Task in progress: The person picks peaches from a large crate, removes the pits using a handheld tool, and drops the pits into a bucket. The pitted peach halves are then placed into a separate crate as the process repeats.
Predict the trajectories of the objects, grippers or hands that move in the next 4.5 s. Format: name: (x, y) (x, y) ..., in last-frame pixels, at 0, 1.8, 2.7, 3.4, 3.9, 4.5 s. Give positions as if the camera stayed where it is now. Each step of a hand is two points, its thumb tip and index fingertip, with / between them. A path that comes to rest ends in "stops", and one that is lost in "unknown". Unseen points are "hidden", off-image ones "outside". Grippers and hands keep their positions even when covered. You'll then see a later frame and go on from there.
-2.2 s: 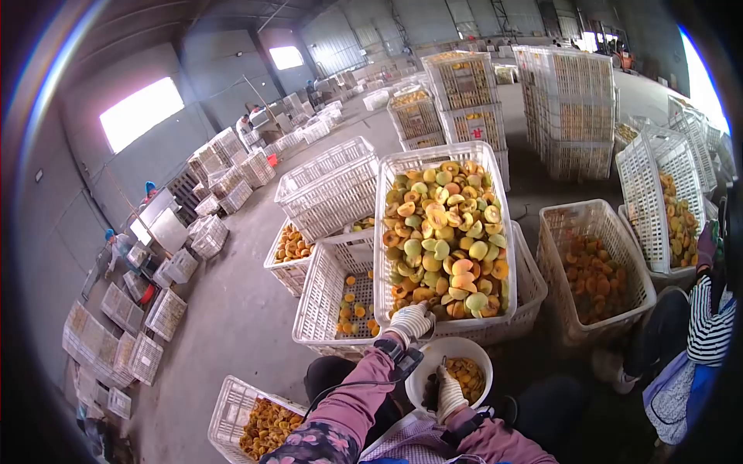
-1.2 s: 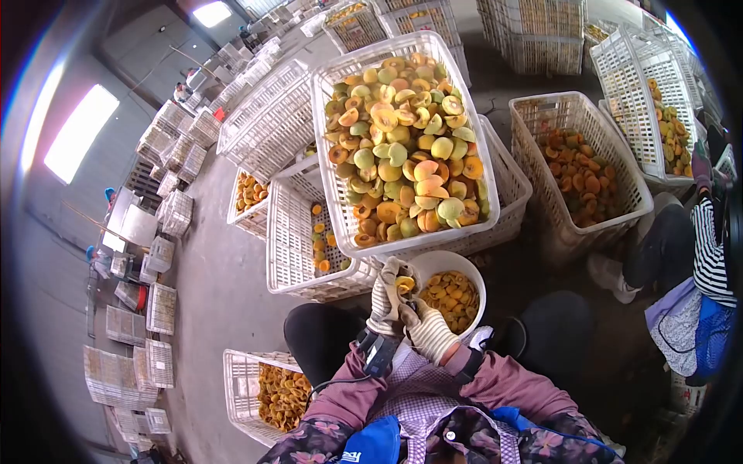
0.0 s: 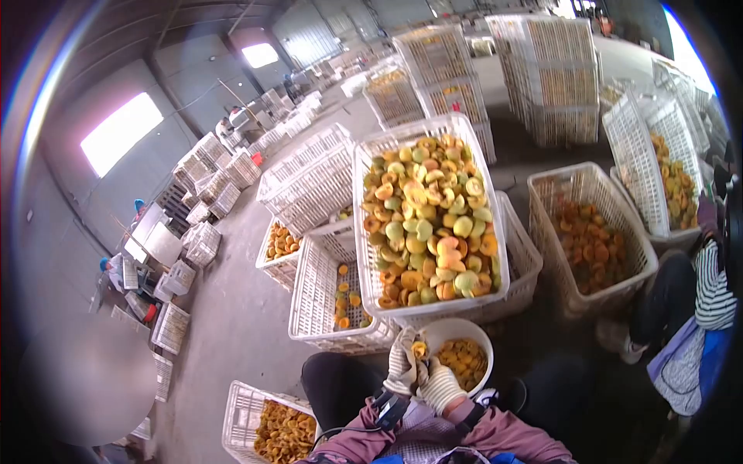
yellow peach half: hidden (404, 289) (420, 340) (421, 344) stops
left hand: (409, 335)/(416, 336) (399, 287)/(394, 282) (408, 332)/(422, 332) stops
right hand: (417, 364)/(423, 366) (432, 348)/(427, 357) (430, 348)/(424, 348) (423, 356)/(433, 357) (425, 359)/(435, 357) (424, 360)/(417, 372)

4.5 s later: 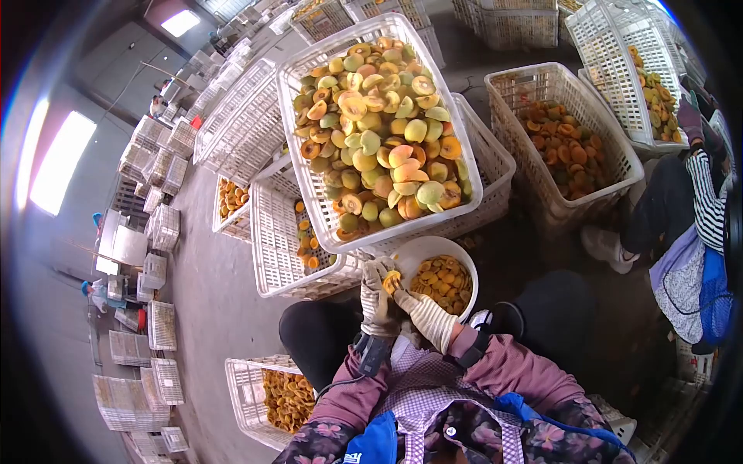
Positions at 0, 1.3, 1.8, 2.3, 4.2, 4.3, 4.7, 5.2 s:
dark-handled pitting tool: (401, 298) (408, 310) hidden hidden (401, 325) (405, 317) (408, 295) (404, 296)
yellow peach half: (391, 281) (266, 232) hidden hidden hidden hidden hidden hidden
yellow peach half: hidden hidden hidden (394, 275) (300, 251) (290, 236) hidden hidden
yellow-green peach half: hidden hidden hidden hidden hidden hidden (387, 249) (394, 275)
left hand: (371, 267)/(386, 268) (305, 210)/(305, 195) (361, 223)/(364, 214) (396, 276)/(394, 262) (300, 247)/(312, 235) (363, 205)/(357, 196) (374, 229)/(380, 226) (373, 251)/(394, 261)
right hand: (399, 296)/(395, 311) (404, 291)/(400, 310) (403, 290)/(402, 285) (403, 314)/(402, 293) (400, 296)/(399, 320) (406, 287)/(400, 309) (403, 280)/(400, 285) (396, 292)/(410, 287)

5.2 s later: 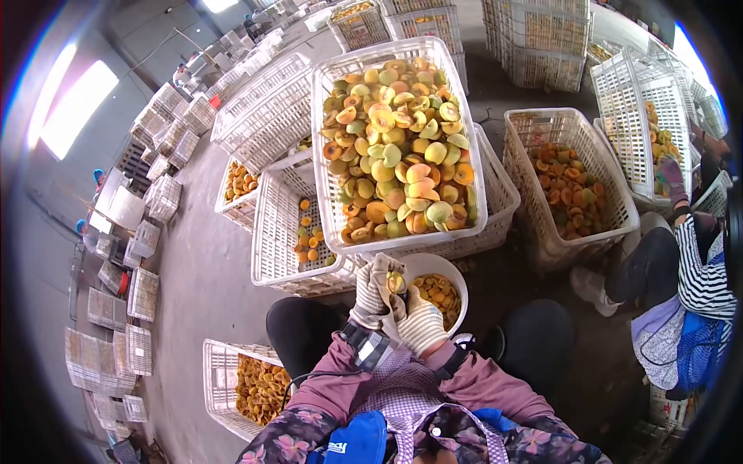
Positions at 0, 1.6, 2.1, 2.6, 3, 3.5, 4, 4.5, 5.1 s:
dark-handled pitting tool: (401, 304) (385, 345) (398, 323) (392, 325) (399, 316) (404, 291) (398, 307) (387, 327) (404, 302)
yellow peach half: hidden hidden hidden hidden hidden (394, 272) (394, 285) (324, 245) hidden
left hand: (380, 255)/(397, 269) (404, 294)/(404, 287) (390, 222)/(379, 210) (395, 221)/(385, 213) (393, 223)/(383, 204) (377, 257)/(399, 261) (380, 265)/(392, 267) (309, 243)/(327, 232) (382, 260)/(384, 253)
right hand: (394, 298)/(407, 296) (376, 317)/(376, 334) (401, 296)/(394, 316) (393, 296)/(389, 317) (399, 291)/(391, 309) (398, 296)/(398, 292) (391, 305)/(394, 304) (394, 301)/(382, 325) (400, 290)/(399, 287)

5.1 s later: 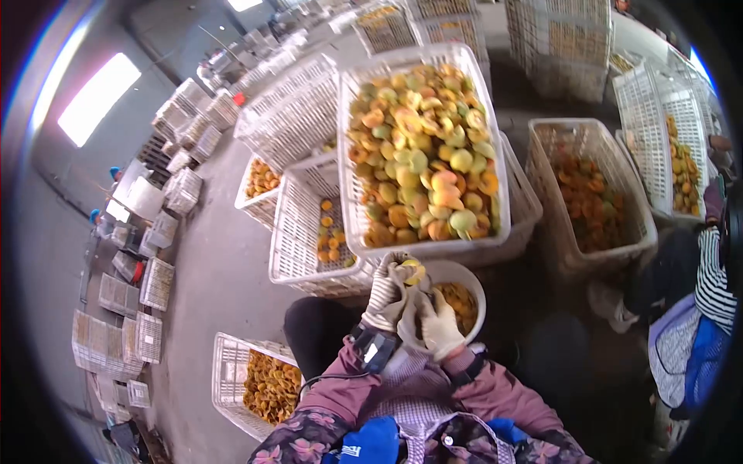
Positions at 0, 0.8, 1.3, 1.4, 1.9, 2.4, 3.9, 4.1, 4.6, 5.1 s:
dark-handled pitting tool: (423, 309) (411, 315) (403, 328) (412, 330) (424, 310) (416, 311) (415, 320) (418, 317) (418, 306) (408, 316)
yellow-green peach half: (412, 271) (404, 294) (340, 253) (314, 230) hidden hidden hidden hidden hidden hidden
left hand: (403, 265)/(406, 258) (394, 277)/(401, 269) (360, 257)/(346, 255) (376, 241)/(365, 219) (393, 245)/(396, 237) (393, 267)/(407, 273) (401, 206)/(385, 203) (393, 212)/(384, 203) (401, 268)/(414, 266) (397, 277)/(404, 276)
right hand: (420, 296)/(419, 293) (406, 313)/(405, 307) (404, 315)/(399, 339) (420, 304)/(408, 325) (426, 292)/(418, 298) (417, 304)/(423, 303) (422, 295)/(413, 314) (424, 294)/(415, 309) (420, 302)/(427, 300) (404, 315)/(405, 316)

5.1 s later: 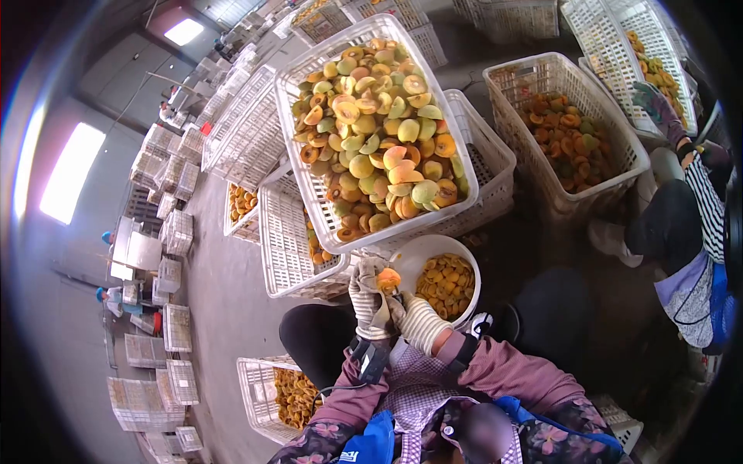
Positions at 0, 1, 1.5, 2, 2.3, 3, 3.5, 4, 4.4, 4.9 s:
dark-handled pitting tool: (394, 303) (375, 336) (403, 303) (400, 293) (398, 296) (388, 314) (397, 312) (403, 302) (410, 297) (405, 291)
orange peach half: (389, 280) (375, 246) (306, 209) stops
yellow peach half: hidden hidden (348, 188) (391, 272) (390, 276) (385, 293) hidden hidden hidden hidden
left hand: (367, 268)/(375, 265) (339, 256)/(328, 243) (352, 194)/(345, 182) (369, 257)/(391, 260) (371, 256)/(389, 265) (377, 259)/(389, 270) (358, 228)/(351, 213) (383, 268)/(389, 257) (379, 267)/(387, 261) (372, 266)/(381, 258)
right hand: (388, 303)/(392, 304) (374, 309)/(382, 338) (405, 275)/(402, 296) (391, 289)/(403, 284) (391, 291)/(393, 289) (384, 307)/(382, 315) (391, 286)/(391, 308) (398, 285)/(393, 287) (402, 285)/(405, 286) (397, 280)/(401, 279)

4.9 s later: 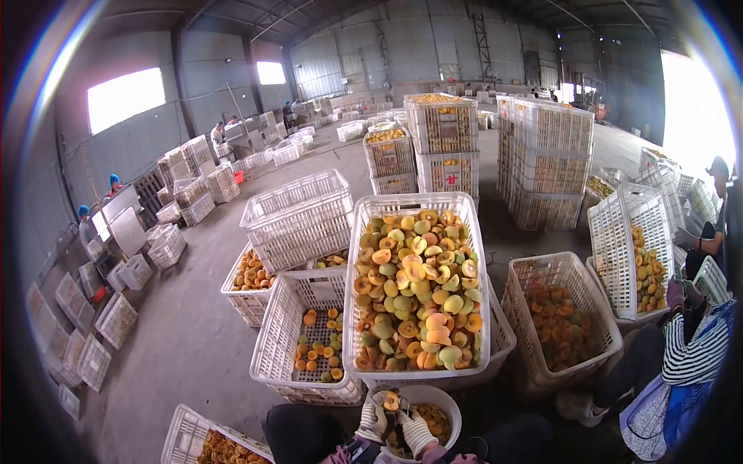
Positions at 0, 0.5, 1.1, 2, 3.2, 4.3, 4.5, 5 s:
dark-handled pitting tool: (401, 422) (397, 423) (395, 420) (384, 433) (396, 436) (393, 435) (389, 442) (409, 422)
yellow peach half: (391, 401) (390, 410) (390, 404) (391, 416) hidden hidden hidden hidden
yellow-green peach half: hidden hidden hidden hidden hidden (399, 420) (371, 386) hidden
left hand: (382, 396)/(391, 392) (379, 404)/(392, 401) (373, 388)/(391, 395) (388, 401)/(393, 408) (382, 334)/(386, 315) (399, 403)/(404, 406) (368, 382)/(373, 377) (399, 361)/(401, 352)
right hand: (399, 413)/(398, 413) (393, 414)/(400, 414) (391, 417)/(399, 417) (380, 434)/(381, 429) (399, 418)/(393, 432) (392, 430)/(385, 436) (397, 426)/(384, 445) (415, 404)/(401, 411)

